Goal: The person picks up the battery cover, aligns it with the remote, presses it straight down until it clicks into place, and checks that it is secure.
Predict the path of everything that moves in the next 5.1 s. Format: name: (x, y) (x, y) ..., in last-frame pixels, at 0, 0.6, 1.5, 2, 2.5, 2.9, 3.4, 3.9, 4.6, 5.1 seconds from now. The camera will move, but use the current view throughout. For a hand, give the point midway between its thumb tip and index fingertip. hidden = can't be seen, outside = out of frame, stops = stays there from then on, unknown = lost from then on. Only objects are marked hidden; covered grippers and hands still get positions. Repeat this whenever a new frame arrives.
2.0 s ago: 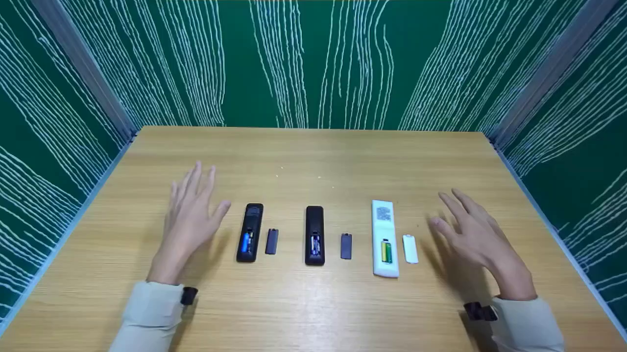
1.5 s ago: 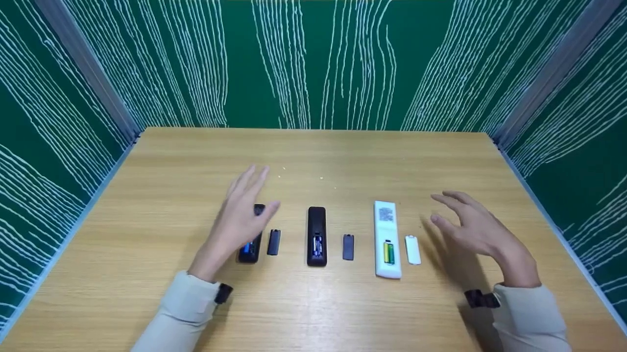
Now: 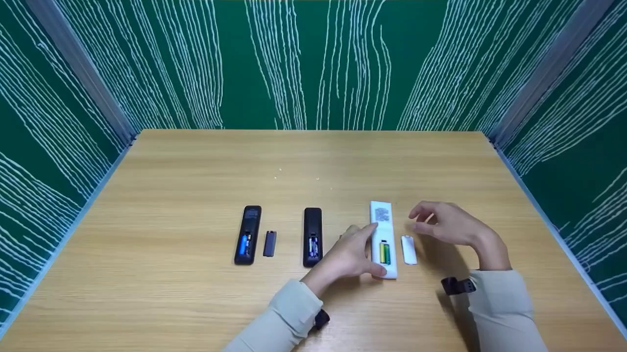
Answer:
white battery cover: (409, 250) (409, 250) (409, 250) (409, 248) (406, 243) (407, 237) (403, 230) (396, 231) (391, 235) (388, 241)
right hand: (421, 222) (418, 231) (418, 240) (419, 239) (419, 231) (420, 225) (420, 217) (412, 218) (406, 222) (403, 229)

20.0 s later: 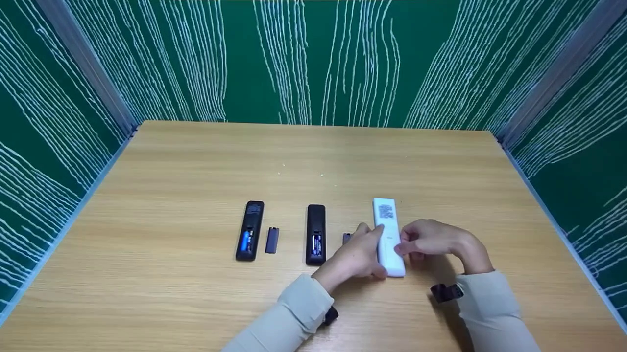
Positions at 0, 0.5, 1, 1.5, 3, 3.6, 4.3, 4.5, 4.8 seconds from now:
left hand: (396, 248) (396, 248) (396, 248) (388, 225) (330, 218) (329, 229) (328, 239) stops
right hand: (414, 250) (411, 243) (414, 241) (414, 227) (361, 205) (358, 209) (358, 213) stops

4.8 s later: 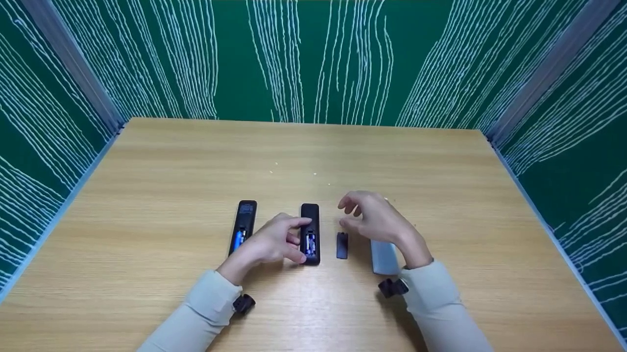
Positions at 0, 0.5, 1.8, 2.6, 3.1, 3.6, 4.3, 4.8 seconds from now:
black battery cover: (342, 245) (342, 245) (342, 246) (341, 243) (340, 240) (336, 233) (317, 227) (311, 233)
right hand: (352, 213) (352, 220) (355, 234) (354, 232) (352, 227) (348, 220) (333, 215) (327, 221)

